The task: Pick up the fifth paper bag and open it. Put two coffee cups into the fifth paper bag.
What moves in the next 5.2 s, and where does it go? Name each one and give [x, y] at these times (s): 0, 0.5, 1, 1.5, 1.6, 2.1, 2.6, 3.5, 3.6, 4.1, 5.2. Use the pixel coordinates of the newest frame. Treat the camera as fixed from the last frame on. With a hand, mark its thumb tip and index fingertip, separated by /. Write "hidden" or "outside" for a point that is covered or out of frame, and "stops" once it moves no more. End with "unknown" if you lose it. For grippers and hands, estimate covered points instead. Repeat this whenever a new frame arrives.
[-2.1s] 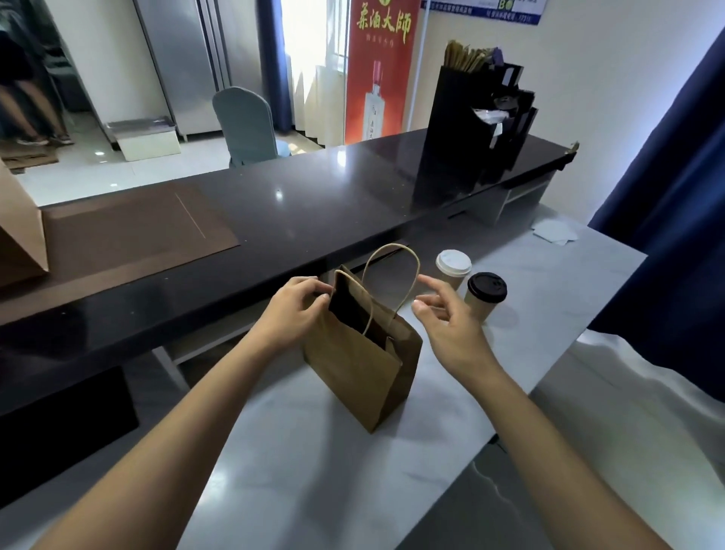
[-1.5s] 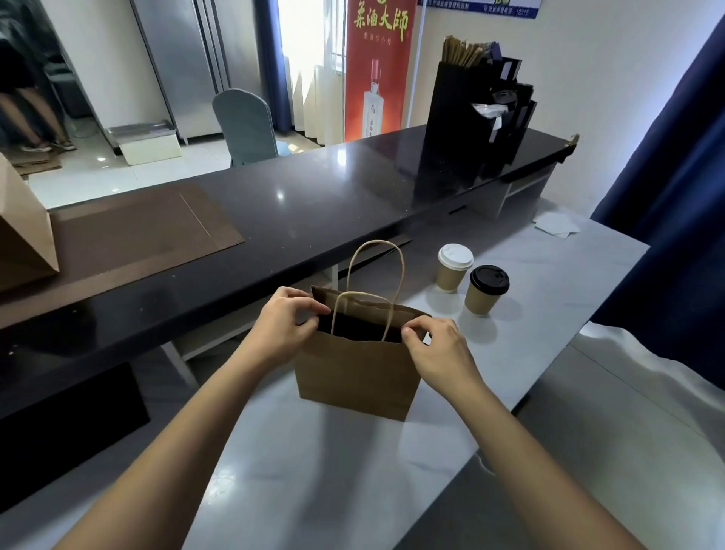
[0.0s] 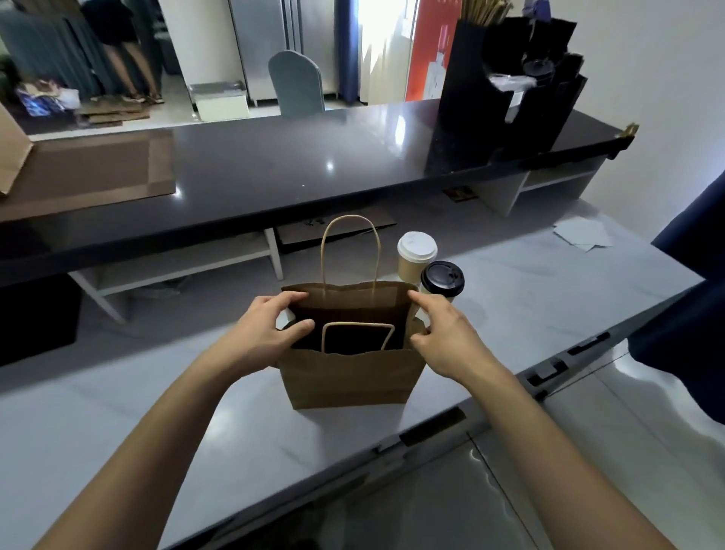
brown paper bag with handles: [351, 346] [369, 320] [370, 300] [371, 297] stops
coffee cup with black lid: [441, 285] [441, 285] [441, 285] [441, 285] [441, 285] [437, 280] [434, 181] [340, 298] [339, 299] [339, 312] [342, 316]
left hand: [314, 322]/[308, 292] [345, 342]/[328, 279] [354, 327]/[323, 269] [355, 332]/[323, 270] [353, 335]/[323, 272] [358, 329]/[324, 271] [355, 332]/[323, 272] [356, 327]/[316, 270] [355, 328]/[315, 270] [356, 330]/[317, 270] [360, 332]/[316, 270]
right hand: [417, 333]/[413, 285] [429, 300]/[416, 258] [420, 275]/[406, 253] [444, 243]/[440, 239] [444, 258]/[444, 247] [434, 290]/[440, 259] [436, 199]/[444, 144] [345, 321]/[325, 268] [342, 321]/[325, 269] [343, 338]/[319, 292] [351, 333]/[319, 294]

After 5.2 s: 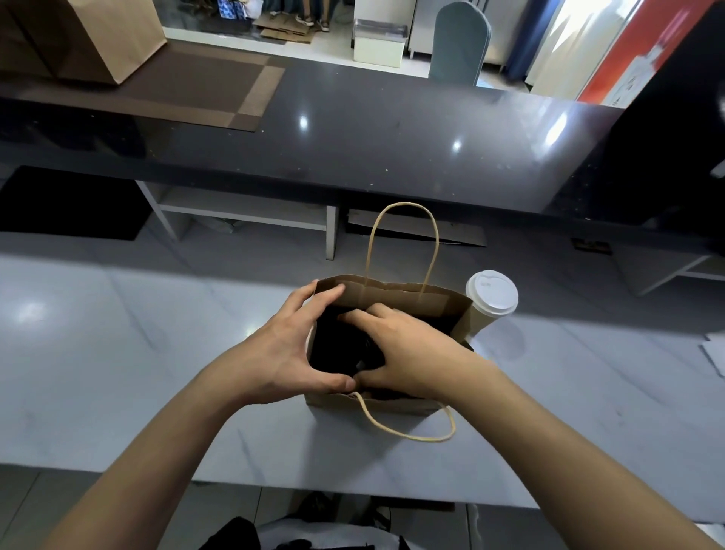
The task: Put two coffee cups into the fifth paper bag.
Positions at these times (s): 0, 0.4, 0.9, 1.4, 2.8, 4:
coffee cup with white lid: [488, 299] [488, 299] [488, 299] [487, 297] [436, 319] [402, 363]
right hand: [350, 374]/[339, 310] [412, 327]/[403, 293] [496, 281]/[504, 260] [472, 308]/[504, 266] [432, 354]/[428, 272] [415, 358]/[396, 319]

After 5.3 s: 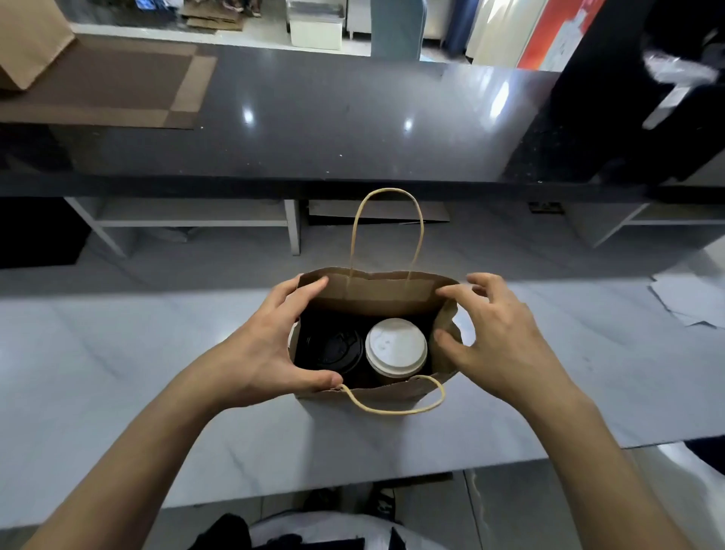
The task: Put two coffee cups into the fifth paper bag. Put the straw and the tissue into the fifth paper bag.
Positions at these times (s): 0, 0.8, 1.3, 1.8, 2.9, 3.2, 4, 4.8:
brown paper bag with handles: [376, 337] [480, 380] [623, 435] [718, 447] outside outside outside outside
left hand: [339, 385]/[331, 277] [430, 414]/[446, 302] [580, 481]/[559, 344] [688, 492]/[648, 357] outside/[699, 275] outside/[707, 265] outside/[723, 250] outside
right hand: [443, 332]/[442, 295] [572, 406]/[577, 344] [702, 449]/[695, 383] outside outside outside outside outside

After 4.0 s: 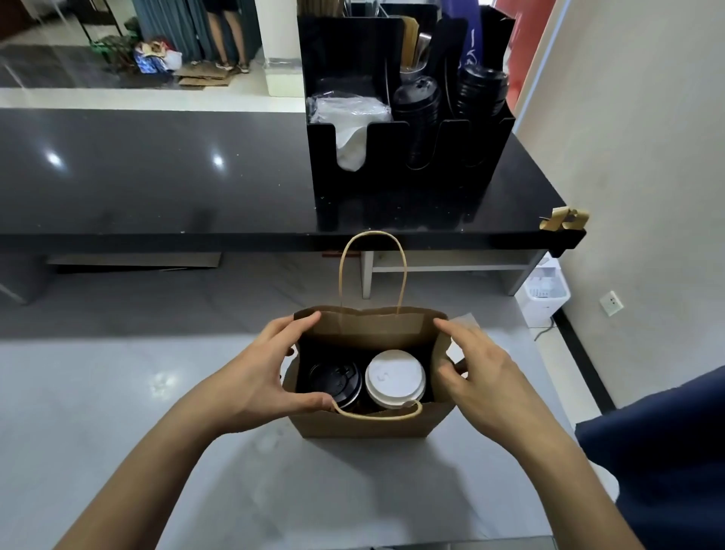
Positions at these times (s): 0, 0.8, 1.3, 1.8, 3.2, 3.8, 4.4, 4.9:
wrapped black straws: hidden hidden hidden outside outside outside [381, 46] [398, 205]
left hand: [328, 399]/[321, 310] [341, 243]/[355, 232] [399, 51]/[410, 46] [361, 11]/outside outside outside [376, 102]/[385, 89] [391, 254]/[392, 246]
right hand: [441, 356]/[431, 315] [445, 216]/[448, 218] [434, 35]/[434, 45] outside outside outside outside [421, 175]/[415, 161]

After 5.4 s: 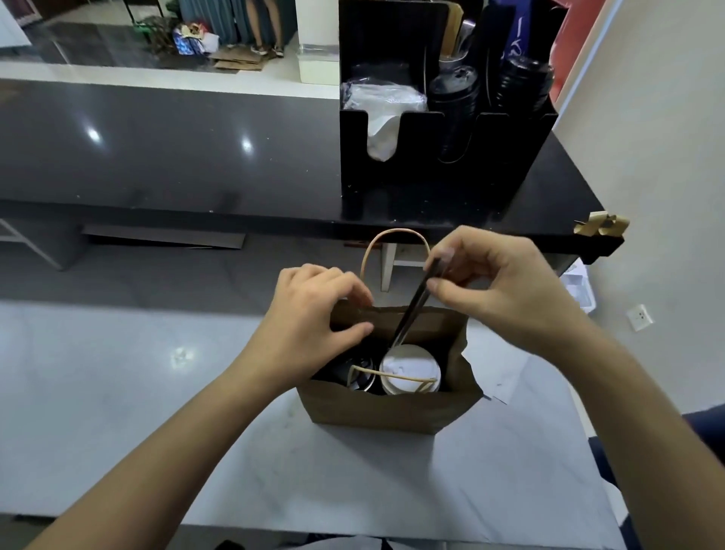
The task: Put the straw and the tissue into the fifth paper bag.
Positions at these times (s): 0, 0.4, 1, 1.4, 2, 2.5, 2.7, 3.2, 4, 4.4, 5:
wrapped black straws: [417, 301] [390, 326] [394, 333] [406, 333] [413, 340] hidden hidden hidden hidden hidden hidden
white tissue: [496, 363] [496, 363] [496, 363] [496, 363] [496, 363] [496, 363] [496, 363] [496, 363] [496, 363] [493, 353] [482, 351]
left hand: [372, 328]/[367, 308] [370, 380]/[360, 315] [370, 395]/[358, 298] [370, 395]/[358, 298] [370, 400]/[359, 301] [368, 401]/[359, 303] [369, 398]/[360, 302] [366, 396]/[360, 312] stops
right hand: [430, 291]/[432, 280] [413, 331]/[409, 325] [408, 344]/[400, 329] [420, 327]/[420, 324] [434, 332]/[431, 338] [415, 341]/[407, 340] [416, 332]/[411, 335] [501, 299]/[491, 295] [476, 377]/[473, 372] [501, 349]/[500, 342] [497, 357]/[490, 351]

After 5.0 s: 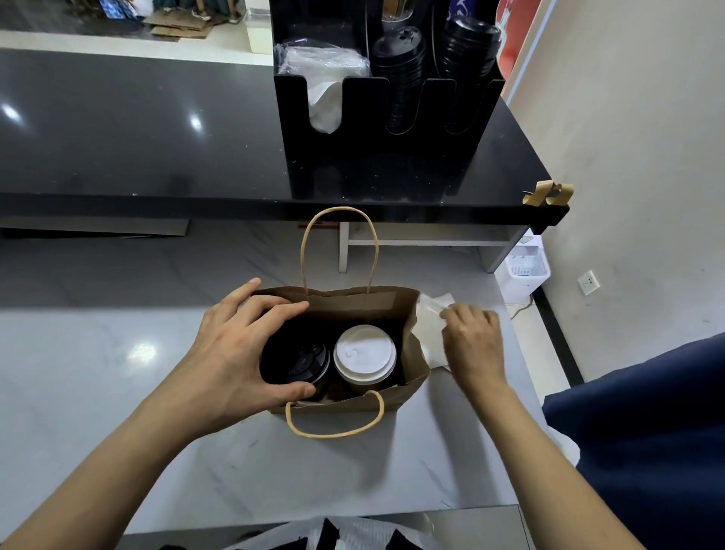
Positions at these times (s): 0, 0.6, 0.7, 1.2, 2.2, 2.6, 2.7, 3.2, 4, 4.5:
white tissue: [432, 329] [435, 322] [433, 324] [448, 312] [318, 356] [327, 354] [340, 349] [340, 349] [340, 349] hidden
left hand: [311, 390]/[307, 303] [312, 387]/[306, 303] [312, 385]/[306, 301] [310, 385]/[307, 302] [314, 385]/[298, 282] [304, 360]/[301, 294] [298, 350]/[299, 297] [300, 320]/[307, 279] [350, 177]/[357, 122] [366, 97]/[376, 45]
right hand: [454, 331]/[447, 327] [434, 336]/[430, 339] [442, 328]/[433, 333] [459, 302]/[469, 282] [306, 377]/[323, 350] [333, 326]/[338, 337] [345, 319]/[342, 326] [397, 289]/[384, 278] [420, 157]/[401, 137] [427, 69]/[405, 61]

